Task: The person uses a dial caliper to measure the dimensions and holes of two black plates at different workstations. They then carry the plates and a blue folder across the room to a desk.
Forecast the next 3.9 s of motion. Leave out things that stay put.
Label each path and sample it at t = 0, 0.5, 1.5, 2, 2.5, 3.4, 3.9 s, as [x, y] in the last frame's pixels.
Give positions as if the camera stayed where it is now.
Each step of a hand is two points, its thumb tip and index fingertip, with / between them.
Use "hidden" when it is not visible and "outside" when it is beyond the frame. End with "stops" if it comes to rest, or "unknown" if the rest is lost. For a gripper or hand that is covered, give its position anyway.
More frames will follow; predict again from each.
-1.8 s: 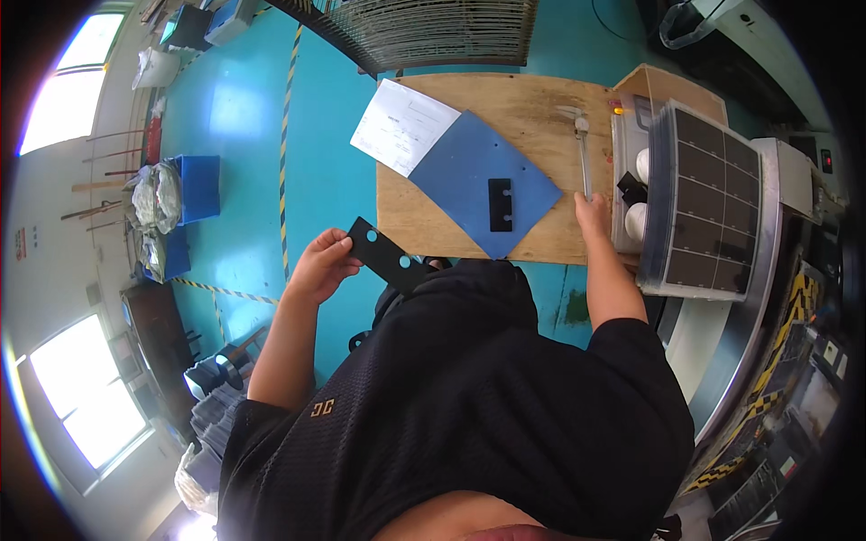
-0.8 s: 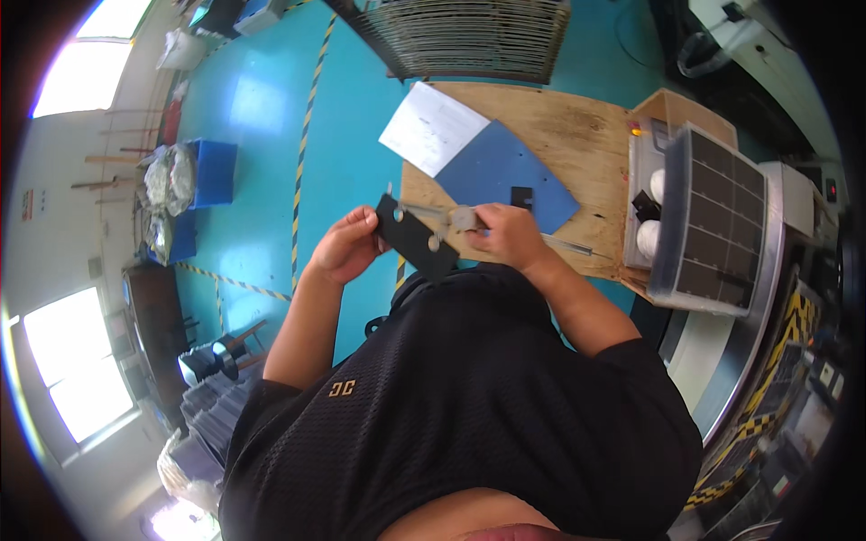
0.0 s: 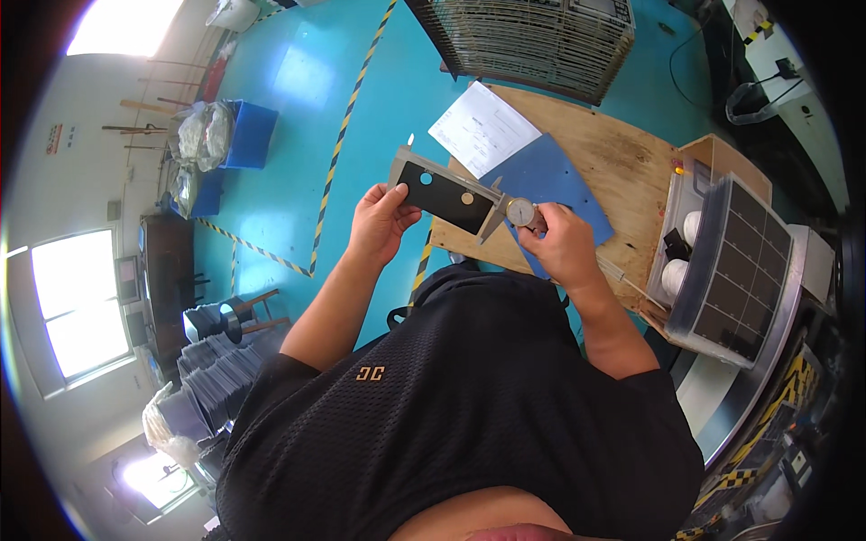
black plate with two round notches: [445, 197] [446, 195] [446, 200] [444, 205] [436, 203] [457, 192] [469, 193]
left hand: [402, 185]/[400, 189] [402, 180]/[398, 185] [412, 189]/[407, 192] [443, 212]/[447, 204] [415, 206]/[409, 189] [439, 196]/[431, 174] [450, 197]/[440, 174]
right hand: [525, 226]/[539, 218] [520, 223]/[536, 205] [521, 230]/[535, 212] [521, 227]/[536, 213] [520, 238]/[533, 221] [514, 225]/[529, 211] [513, 218]/[529, 200]

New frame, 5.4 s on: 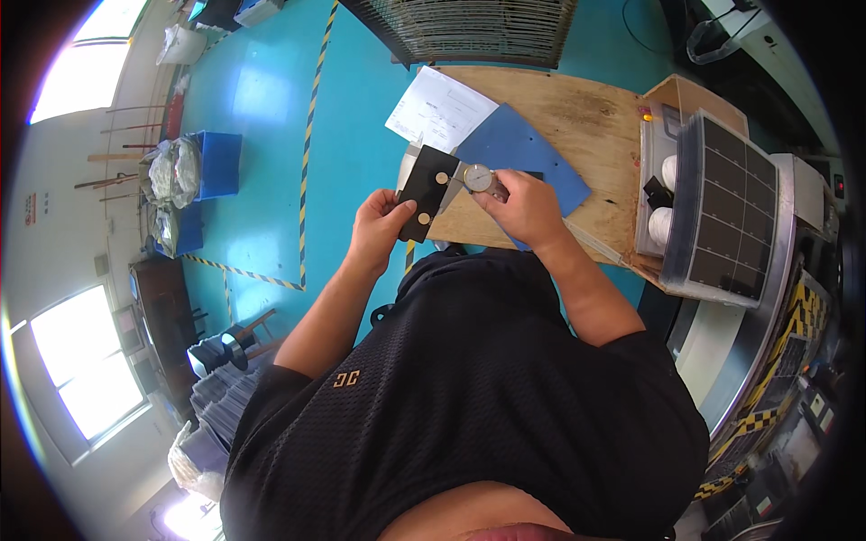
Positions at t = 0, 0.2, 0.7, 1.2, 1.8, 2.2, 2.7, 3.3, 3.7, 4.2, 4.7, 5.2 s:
black plate with two round notches: [426, 193] [427, 198] [421, 218] [465, 202] [366, 317] [365, 305] [362, 326] [352, 338] [315, 358] [298, 363] [283, 383] [294, 425]
black plate with two round notches: [536, 176] [536, 176] [536, 176] [536, 176] [536, 176] [536, 176] [532, 156] [535, 189] [436, 250] [229, 287] hidden hidden
steel dial caliper: [476, 177] [480, 182] [497, 180] [491, 223] [627, 145] [622, 145] [622, 145] [622, 145] hidden hidden hidden hidden
left hand: [412, 201]/[406, 203] [414, 201]/[412, 197] [407, 218]/[407, 214] [460, 198]/[466, 196] [365, 324]/[371, 309] [369, 299]/[369, 295] [344, 305]/[360, 301] [337, 313]/[348, 307] [289, 339]/[302, 336] [279, 361]/[287, 352] [277, 388]/[276, 376] [293, 431]/[293, 425]
right hand: [481, 194]/[497, 186] [481, 199]/[498, 187] [493, 199]/[509, 190] [480, 232]/[494, 225] [614, 154]/[626, 161] [543, 181]/[564, 168] [546, 172]/[562, 159] [556, 186]/[572, 167] [494, 204]/[497, 198] [285, 236]/[293, 228] [227, 284]/[228, 279] [254, 399]/[256, 396]

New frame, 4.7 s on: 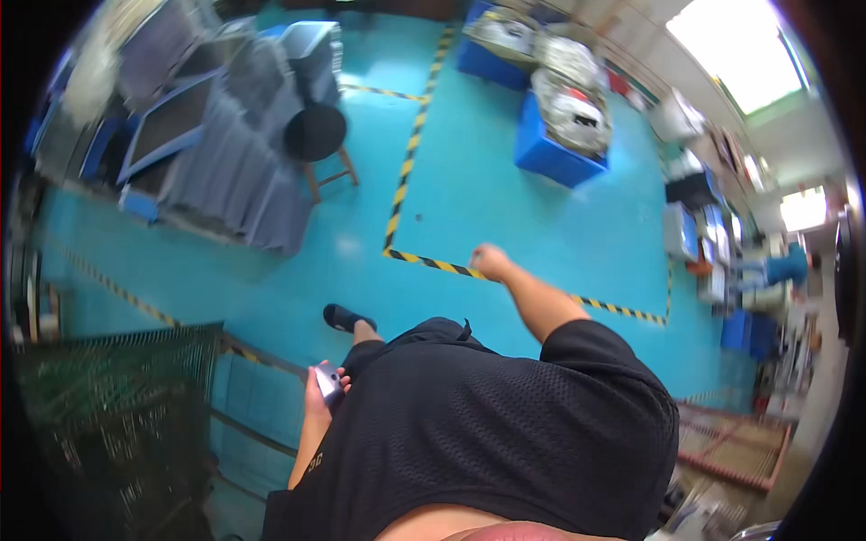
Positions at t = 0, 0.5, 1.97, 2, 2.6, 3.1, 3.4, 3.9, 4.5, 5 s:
black plate with two round notches: [329, 388] [241, 360] hidden hidden hidden hidden [50, 299] [38, 321] [34, 342] hidden
left hand: [312, 363]/[329, 358] [227, 350]/[232, 339] [136, 305]/[144, 301] [139, 301]/[147, 297] [136, 310]/[144, 308] [72, 321]/[79, 323] [44, 295]/[50, 294] [36, 321]/[40, 318] [35, 352]/[37, 349] unknown
right hand: [473, 263]/[476, 256] [261, 248]/[263, 241] [164, 215]/[170, 213] [164, 213]/[171, 211] [129, 191]/[132, 190] [87, 238]/[90, 239] [54, 275]/[55, 276] [34, 314]/[35, 315] [31, 335]/[32, 336] unknown

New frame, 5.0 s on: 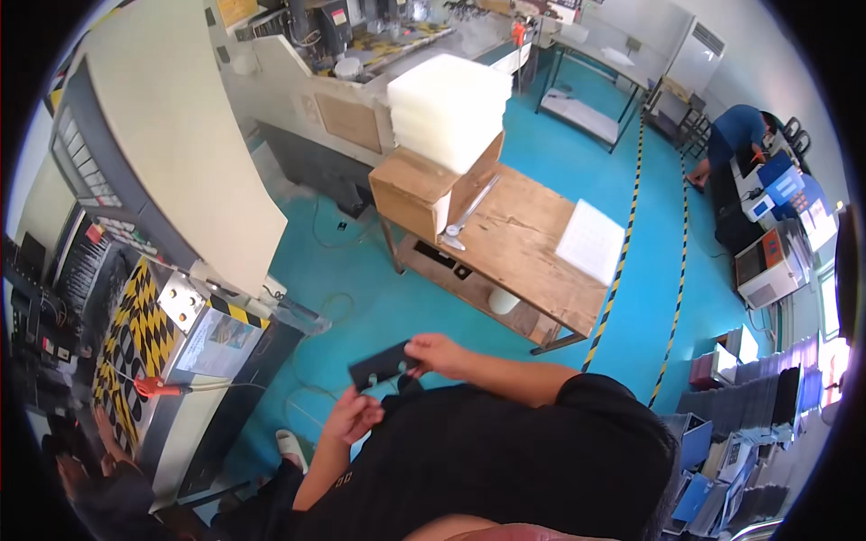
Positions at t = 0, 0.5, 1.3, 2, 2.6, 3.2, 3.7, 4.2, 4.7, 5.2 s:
black plate with two round notches: [384, 365] [408, 311] [439, 338] [487, 434] [497, 466] [498, 483] [502, 481] [500, 480] [499, 479] [503, 499]
silver caliper with white dial: [453, 231] [453, 231] [459, 255] [502, 398] [517, 418] [525, 439] [517, 452] [516, 451] [515, 450] [514, 431]
left hand: [354, 399]/[369, 385] [397, 319]/[397, 315] [434, 344]/[431, 342] [482, 434]/[482, 427] [494, 483]/[489, 478] [497, 492]/[471, 491] [502, 492]/[475, 490] [503, 491]/[491, 491] [511, 488]/[501, 487] [516, 517]/[495, 512]
right hand: [408, 346]/[406, 355] [448, 267]/[448, 263] [471, 258]/[463, 256] [516, 399]/[508, 388] [528, 416]/[513, 409] [534, 433]/[518, 426] [528, 447]/[509, 437] [528, 448]/[509, 436] [526, 447]/[508, 434] [524, 432]/[507, 420]

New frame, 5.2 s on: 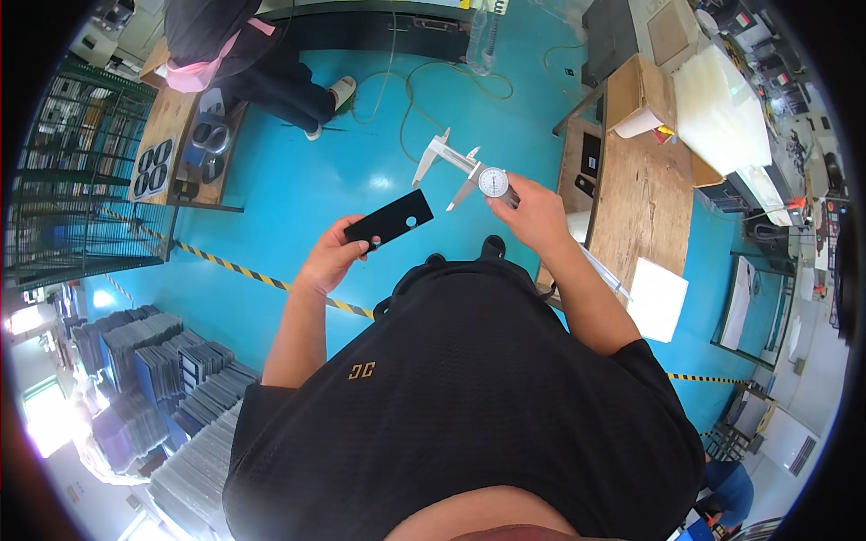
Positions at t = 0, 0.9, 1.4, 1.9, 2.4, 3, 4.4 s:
black plate with two round notches: [388, 222] [421, 195] [423, 177] [420, 180] [407, 185] [409, 189] [456, 120]
silver caliper with white dial: [492, 183] [492, 199] [488, 174] [491, 184] [487, 183] [490, 188] [610, 143]
left hand: [365, 245]/[367, 221] [360, 171]/[360, 177] [359, 170]/[355, 171] [358, 168]/[353, 174] [361, 171]/[358, 174] [366, 177]/[364, 178] [557, 104]/[551, 95]
right hand: [492, 200]/[499, 179] [494, 215]/[498, 193] [492, 192]/[496, 169] [495, 199]/[497, 176] [492, 200]/[499, 172] [496, 205]/[503, 177] [622, 154]/[616, 134]

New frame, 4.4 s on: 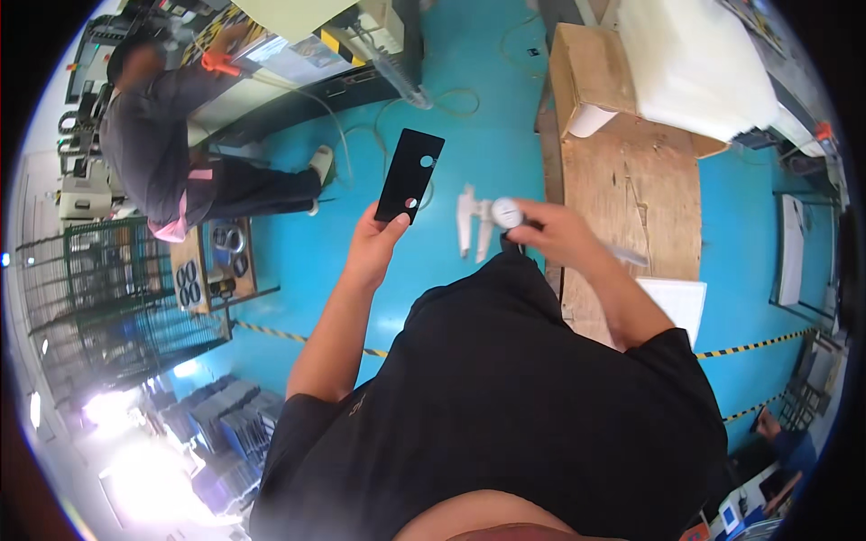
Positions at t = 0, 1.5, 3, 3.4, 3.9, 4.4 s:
black plate with two round notches: [410, 177] [420, 209] [534, 182] [534, 182] [534, 182] [529, 193]
silver caliper with white dial: [506, 214] [519, 188] [539, 199] [612, 194] [631, 201] hidden
left hand: [407, 216]/[405, 200] [457, 201]/[460, 178] [426, 236]/[426, 235] [411, 319]/[410, 318] [422, 261]/[417, 243] [397, 234]/[386, 224]
right hand: [507, 239]/[502, 208] [545, 202]/[527, 173] [550, 207]/[545, 189] [616, 197]/[616, 182] [514, 198]/[522, 189] [531, 198]/[541, 189]

